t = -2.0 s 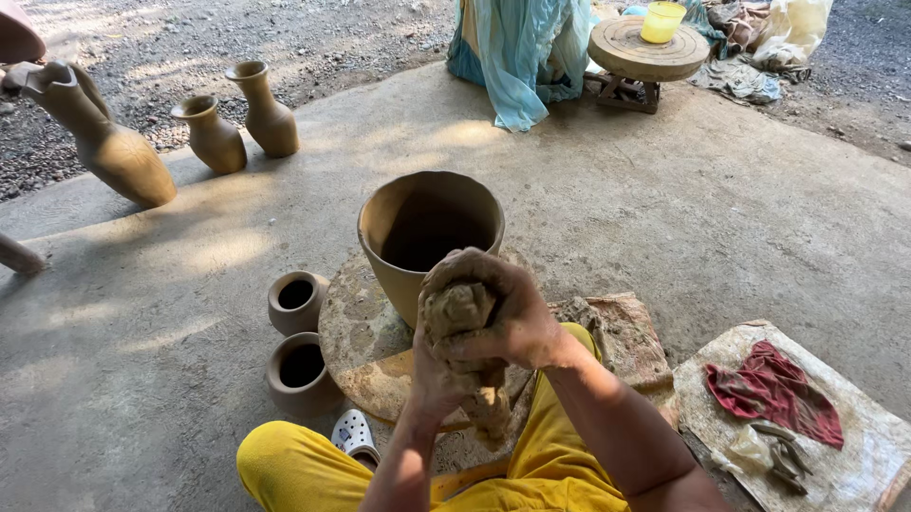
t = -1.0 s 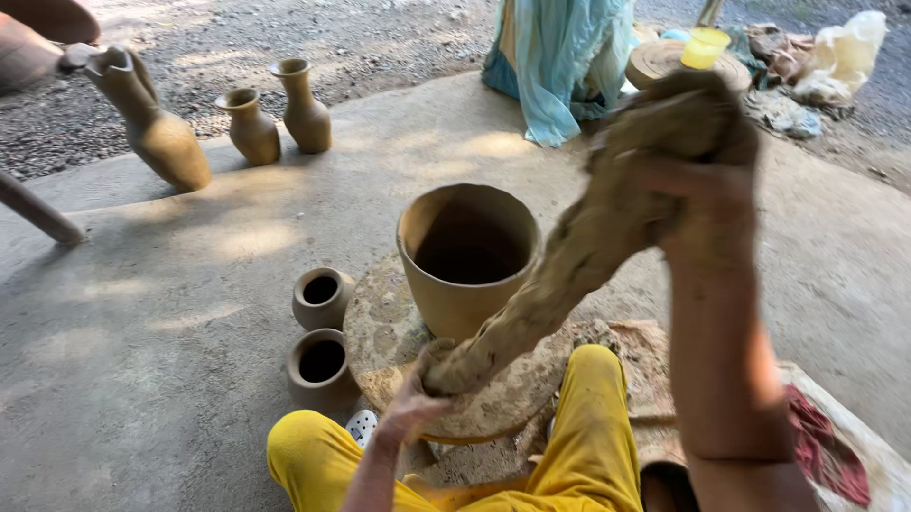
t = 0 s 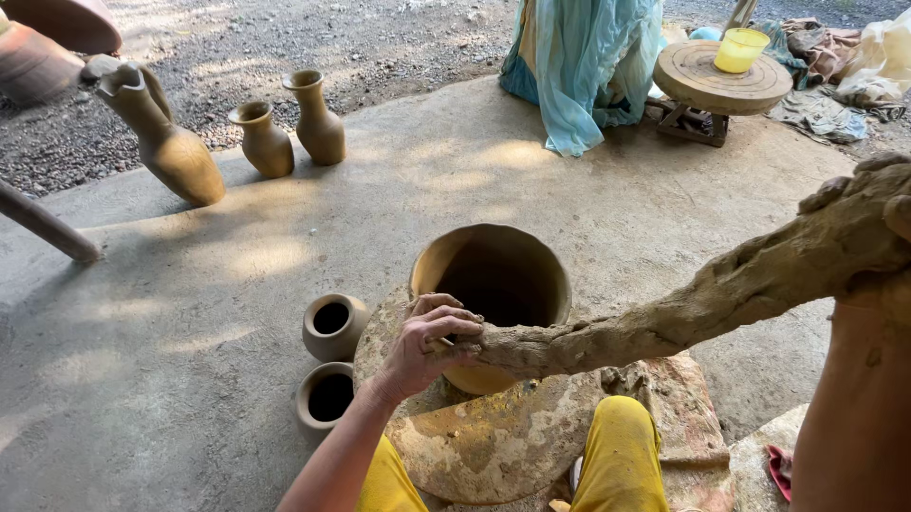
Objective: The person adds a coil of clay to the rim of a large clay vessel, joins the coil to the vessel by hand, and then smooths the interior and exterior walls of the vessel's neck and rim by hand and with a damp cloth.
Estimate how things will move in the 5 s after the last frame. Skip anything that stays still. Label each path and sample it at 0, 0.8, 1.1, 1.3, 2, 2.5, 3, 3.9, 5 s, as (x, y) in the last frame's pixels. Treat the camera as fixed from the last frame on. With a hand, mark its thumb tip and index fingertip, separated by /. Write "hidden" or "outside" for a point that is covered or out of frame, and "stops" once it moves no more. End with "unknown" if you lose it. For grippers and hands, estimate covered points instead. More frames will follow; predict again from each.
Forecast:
thick clay coil: (697, 306) (691, 305) (694, 298) (688, 283) (681, 245) (667, 230) (662, 224) (703, 272) (641, 297)
left hand: (480, 356)/(482, 328) (464, 387)/(507, 279) (473, 386)/(516, 287) (465, 393)/(509, 286) (503, 385)/(517, 294) (508, 375)/(519, 285) (536, 398)/(526, 265) (511, 371)/(524, 293) (459, 410)/(512, 303)
right hand: (864, 218)/(888, 187) (839, 216)/(860, 184) (833, 204)/(853, 169) (820, 183)/(837, 147) (780, 155)/(807, 119) (753, 130)/(776, 104) (738, 132)/(764, 110) (795, 210)/(840, 186) (728, 226)/(756, 191)

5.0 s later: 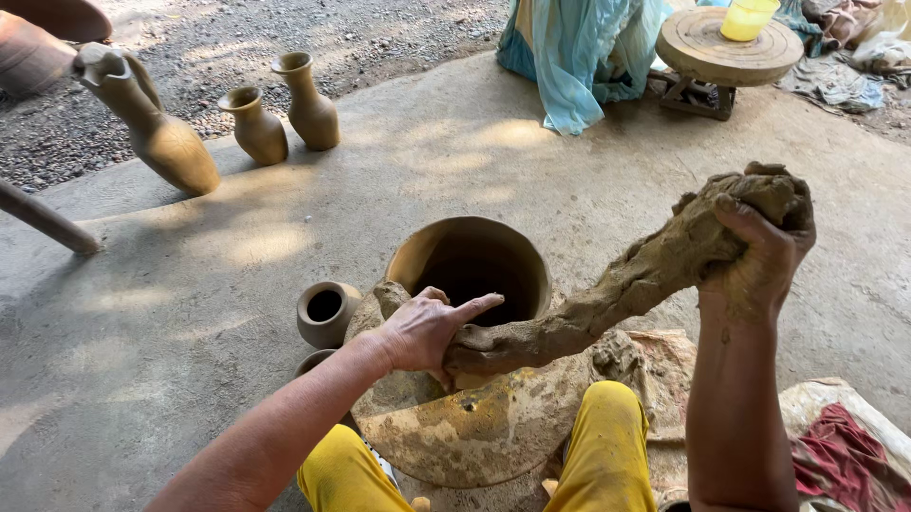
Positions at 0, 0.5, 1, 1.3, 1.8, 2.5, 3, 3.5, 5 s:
thick clay coil: (633, 282) (628, 273) (628, 268) (620, 247) (621, 243) (627, 296) (591, 284) (592, 285) (585, 266)
left hand: (451, 398)/(503, 289) (462, 396)/(506, 276) (473, 402)/(521, 279) (490, 375)/(511, 279) (510, 355)/(513, 269) (481, 373)/(508, 275) (460, 395)/(499, 286) (464, 388)/(501, 276) (532, 369)/(506, 243)
right hand: (725, 206)/(756, 167) (719, 194)/(741, 162) (715, 184)/(741, 155) (701, 151)/(734, 137) (699, 155)/(717, 143) (734, 225)/(765, 223) (676, 200)/(704, 177) (674, 218)/(683, 213) (644, 191)/(655, 187)

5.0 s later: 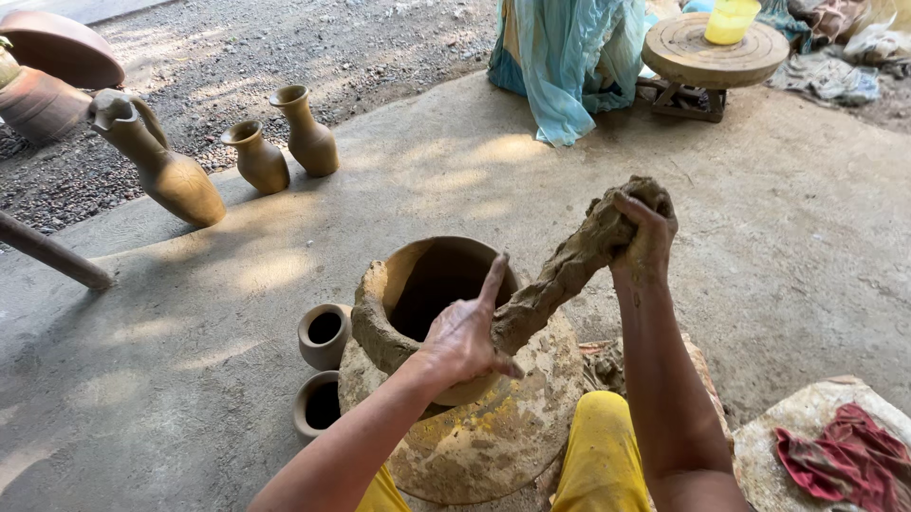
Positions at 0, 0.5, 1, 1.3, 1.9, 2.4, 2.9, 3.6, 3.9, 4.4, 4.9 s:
thick clay coil: (565, 274) (570, 275) (568, 315) (550, 325) (531, 320) (534, 319) (535, 306) (537, 290) (534, 286) (543, 301) (524, 332)
large wide-mouthed clay vessel: (441, 316) (437, 314) (433, 314) (433, 319) (430, 313) (430, 316) (429, 316) (429, 309) (426, 310) stops
clay-stained round pottery wheel: (461, 395) (452, 393) (448, 394) (451, 399) (456, 393) (460, 396) (461, 396) (460, 393) (453, 393) (442, 398) (445, 396)
left hand: (518, 378)/(487, 257) (499, 360)/(494, 276) (478, 377)/(493, 295) (466, 411)/(490, 293) (448, 402)/(473, 285) (463, 393)/(482, 286) (502, 391)/(481, 260) (471, 335)/(500, 262) (474, 341)/(486, 270) (480, 360)/(483, 282) (474, 403)/(491, 277)
right hand: (618, 200)/(629, 195) (634, 213)/(644, 208) (646, 274)/(656, 235) (613, 264)/(629, 247) (587, 258)/(599, 244) (586, 253)/(594, 243) (581, 238)/(586, 228) (567, 218)/(569, 217) (595, 217)/(577, 222) (589, 289)/(589, 233) (573, 323)/(580, 271)

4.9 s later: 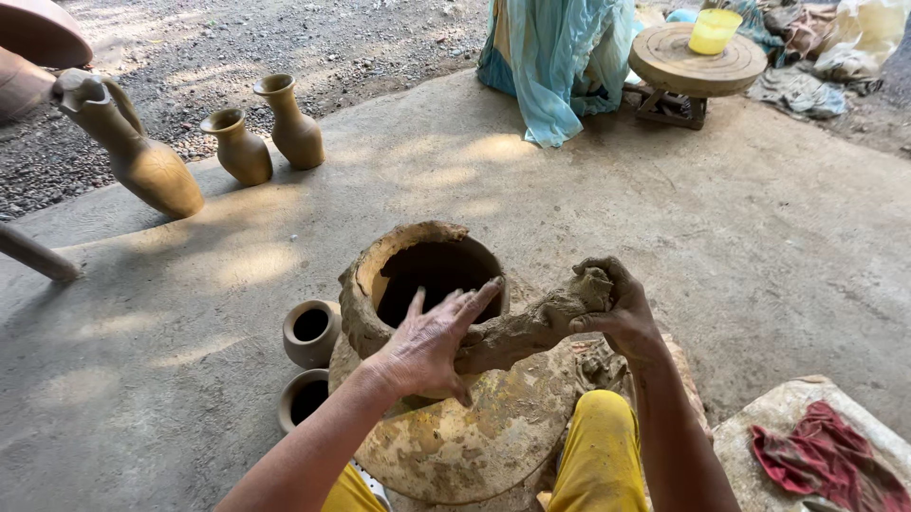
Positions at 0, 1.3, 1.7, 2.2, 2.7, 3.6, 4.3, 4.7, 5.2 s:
thick clay coil: (527, 329) (511, 321) (513, 309) (518, 292) (521, 296) (505, 320) (503, 325) (507, 321) (514, 316)
left hand: (476, 399)/(500, 273) (472, 377)/(478, 277) (456, 353)/(474, 276) (467, 327)/(479, 259) (486, 345)/(478, 266) (467, 399)/(496, 277) (473, 391)/(486, 277) (470, 348)/(480, 272) (494, 360)/(481, 269)
right hand: (574, 321)/(581, 269) (541, 297)/(549, 276) (536, 280)/(545, 279) (531, 259)/(542, 259) (549, 292)/(553, 249) (532, 323)/(535, 278) (527, 323)/(526, 292) (531, 317)/(534, 302) (537, 316)/(541, 292)

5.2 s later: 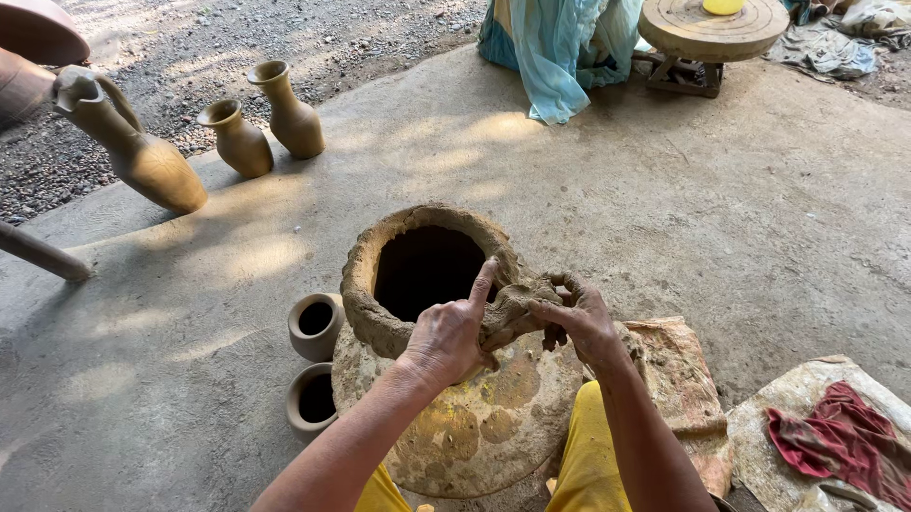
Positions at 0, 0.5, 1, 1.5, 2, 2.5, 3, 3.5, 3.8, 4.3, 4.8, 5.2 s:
thick clay coil: (514, 310) (522, 306) (528, 300) (527, 299) (733, 232) (901, 302) (638, 332) (620, 346) stops
left hand: (494, 355)/(478, 263) (487, 334)/(498, 260) (484, 328)/(485, 257) (489, 331)/(489, 261) (517, 341)/(494, 261) (509, 347)/(497, 269) (479, 339)/(499, 268) (482, 338)/(478, 259) (490, 356)/(488, 257) (461, 329)/(486, 260) (483, 372)/(488, 267) (475, 391)/(512, 263)
right hand: (537, 309)/(542, 284) (538, 302)/(542, 295) (533, 345)/(537, 268) (524, 305)/(519, 282) (750, 237)/(713, 233) (849, 334)/outside (621, 346)/(627, 313) (543, 387)/(539, 378) (530, 401)/(534, 396) (517, 425)/(522, 411) (543, 232)/(525, 231) (522, 253)/(514, 253)

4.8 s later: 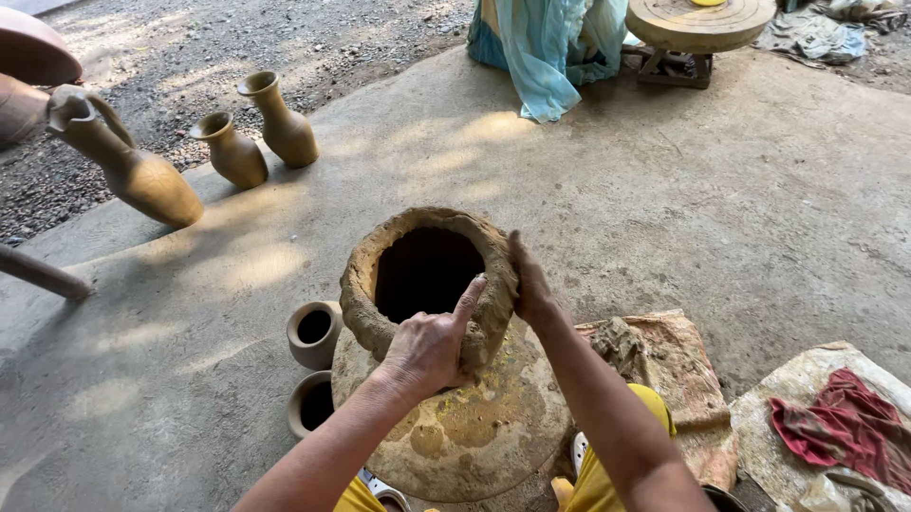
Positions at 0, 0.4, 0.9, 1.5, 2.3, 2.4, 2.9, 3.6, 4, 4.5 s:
left hand: (472, 379)/(471, 274) (463, 399)/(494, 268) (480, 400)/(475, 275) (501, 366)/(482, 251) (521, 360)/(501, 252) (489, 301)/(461, 224) (385, 264)/(364, 244) (489, 322)/(468, 301) (489, 295)/(474, 290) (421, 331)/(419, 267)
right hand: (527, 234)/(511, 233) (509, 255)/(503, 255) (515, 261)/(499, 260) (517, 275)/(509, 269) (545, 273)/(512, 273) (555, 261)/(540, 253) (515, 266)/(513, 259) (521, 294)/(528, 291) (497, 345)/(501, 325) (522, 331)/(523, 331)

